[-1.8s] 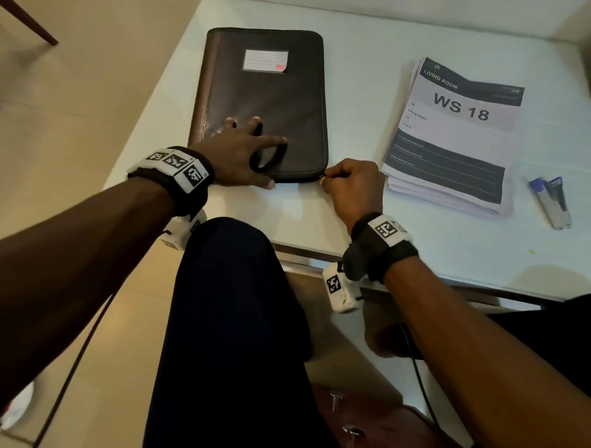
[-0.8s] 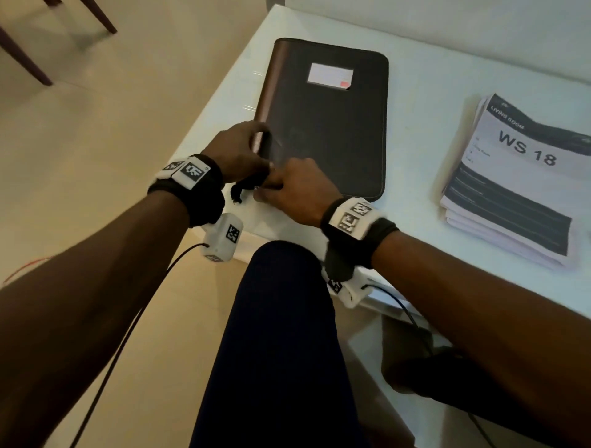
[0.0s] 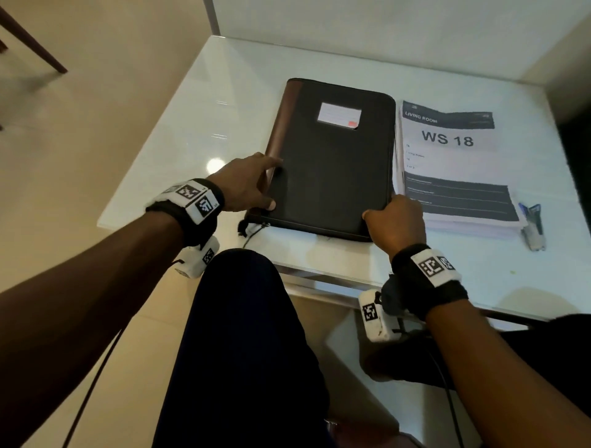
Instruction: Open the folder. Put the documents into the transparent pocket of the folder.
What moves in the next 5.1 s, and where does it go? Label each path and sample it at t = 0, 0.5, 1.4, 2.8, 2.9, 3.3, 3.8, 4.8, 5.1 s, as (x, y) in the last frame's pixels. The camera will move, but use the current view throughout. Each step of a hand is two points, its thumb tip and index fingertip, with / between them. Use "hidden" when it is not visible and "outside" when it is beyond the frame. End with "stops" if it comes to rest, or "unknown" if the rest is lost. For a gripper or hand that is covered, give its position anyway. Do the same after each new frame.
black zip folder with clear pockets: (330, 159) (344, 142) (272, 156) (281, 162) stops
"WS 18" document: (454, 162) (454, 162) (454, 162) (493, 150) (489, 136) (482, 51) (444, 15) (345, 13) (350, 19)
left hand: (273, 207)/(277, 162) (305, 206)/(307, 159) (171, 185)/(161, 178) (365, 108)/(364, 93) (401, 109)/(394, 89) (425, 57)/(412, 41) (326, 116)/(333, 100) (345, 98)/(344, 87) (348, 99)/(336, 82)
right hand: (365, 211)/(375, 214) (396, 155)/(408, 133) (292, 187)/(311, 183) (539, 110)/(543, 106) (536, 98)/(540, 90) (495, 83)/(502, 62) (456, 26)/(481, 25) (359, 29)/(366, 24) (368, 29)/(374, 24)

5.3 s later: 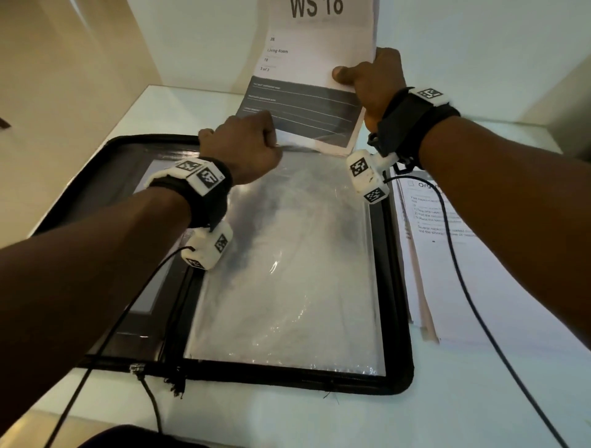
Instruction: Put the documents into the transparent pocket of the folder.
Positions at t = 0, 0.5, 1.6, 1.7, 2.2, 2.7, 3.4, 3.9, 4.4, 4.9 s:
"WS 18" document: (312, 60) (319, 66) (309, 65) (307, 65) (312, 74) (316, 84) (322, 85) (322, 94) (321, 106) (309, 119)
left hand: (271, 151)/(268, 141) (251, 150)/(256, 138) (297, 167)/(332, 158) (305, 164)/(327, 154) (249, 149)/(253, 154) (236, 144)/(245, 145) (254, 142)/(246, 132) (254, 148)/(255, 136) (316, 137)/(316, 135) (345, 150)/(335, 155)
right hand: (335, 71)/(349, 62) (340, 75)/(352, 66) (329, 80)/(339, 75) (326, 80)/(339, 74) (332, 83)/(351, 72) (336, 94)/(358, 83) (347, 93)/(370, 84) (347, 98)/(371, 85) (333, 120)/(345, 107) (338, 124)/(335, 126)

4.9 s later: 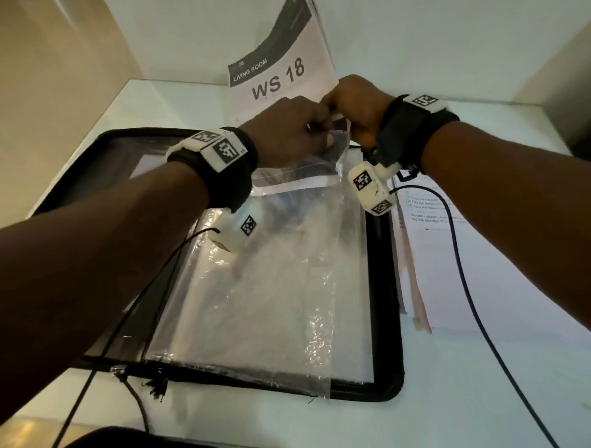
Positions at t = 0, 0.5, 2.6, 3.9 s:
black zip folder with clear pockets: (211, 260) (204, 257) (214, 249) (188, 262)
"WS 18" document: (286, 106) (296, 132) (274, 255) (78, 263)
left hand: (329, 138)/(320, 144) (335, 130)/(334, 135) (288, 137)/(284, 139) outside
right hand: (322, 112)/(319, 114) (325, 96)/(328, 98) (310, 145)/(295, 141) (44, 271)/(86, 261)

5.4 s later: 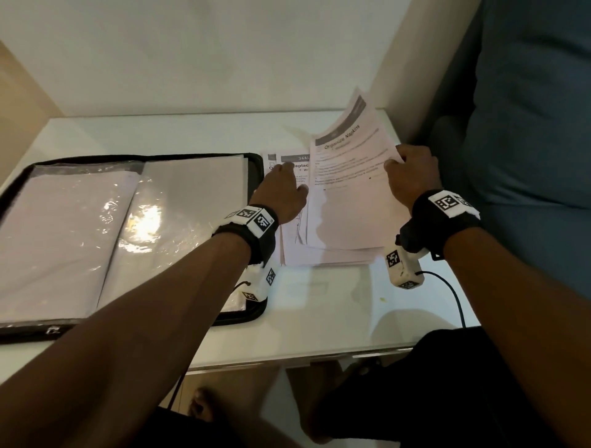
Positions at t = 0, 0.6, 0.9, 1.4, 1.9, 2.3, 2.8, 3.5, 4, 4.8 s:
"Organize Napkins" document: (356, 180) (252, 113) (244, 90) (170, 89) (154, 98) (173, 109) (172, 108) (174, 133) (178, 141) (184, 157)
left hand: (305, 185)/(289, 163) (197, 129)/(200, 113) (176, 184)/(185, 171) (182, 189)/(186, 171) (169, 163)/(164, 149) (140, 163)/(140, 150) (148, 156)/(157, 158) (161, 159)/(163, 164) (199, 147)/(195, 152) (194, 152)/(193, 156)
right hand: (392, 159)/(381, 160) (289, 137)/(284, 121) (267, 100)/(279, 92) (216, 83)/(217, 78) (198, 100)/(187, 90) (215, 107)/(205, 95) (212, 114)/(204, 99) (213, 145)/(209, 134) (215, 133)/(212, 131) (215, 152)/(210, 148)

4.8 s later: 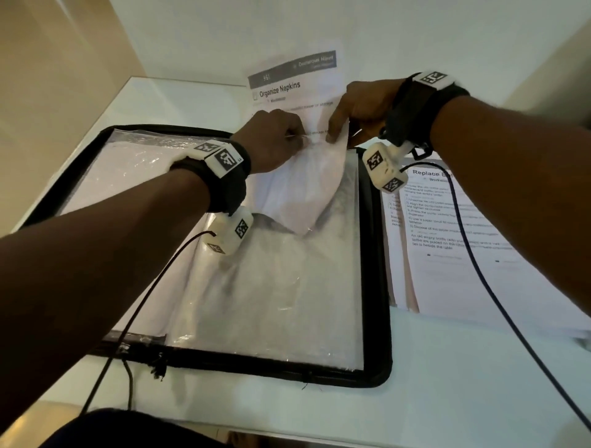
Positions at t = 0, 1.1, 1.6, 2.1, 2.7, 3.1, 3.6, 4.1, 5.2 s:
black zip folder with clear pockets: (211, 251) (215, 251) (210, 247) (207, 251) (205, 237) (219, 235) (206, 241) stops
"Organize Napkins" document: (297, 143) (291, 196) (274, 255) (247, 238) (118, 217) (142, 227) (143, 273) stops
"Replace Bottle Pump Head" document: (476, 254) (476, 254) (476, 254) (476, 254) (476, 254) (476, 254) (476, 254) (523, 240) (500, 54)
left hand: (304, 138)/(297, 142) (271, 133)/(277, 136) (263, 130)/(270, 132) (198, 125)/(201, 134) (9, 215)/(32, 197) (97, 217)/(95, 182) (418, 232)/(417, 206) (428, 226)/(429, 204) (319, 137)/(318, 113)
right hand: (328, 142)/(321, 135) (296, 125)/(288, 121) (292, 141)/(288, 136) (294, 195)/(281, 203) (112, 230)/(112, 208) (180, 222)/(180, 202) (528, 213)/(543, 207) (534, 217)/(541, 218) (481, 97)/(480, 76)

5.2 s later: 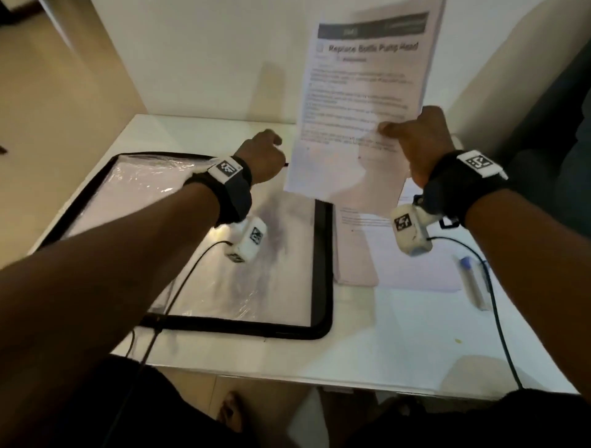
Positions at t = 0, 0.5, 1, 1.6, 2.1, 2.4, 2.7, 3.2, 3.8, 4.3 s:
black zip folder with clear pockets: (189, 242) (189, 242) hidden hidden (200, 252) stops
"Replace Bottle Pump Head" document: (362, 109) (321, 100) hidden hidden (265, 108) (268, 114) (268, 111) (269, 108) (275, 111) (273, 112)
left hand: (277, 158)/(278, 141) (251, 185)/(260, 169) unknown
right hand: (380, 129)/(380, 115) (354, 94)/(357, 92) unknown

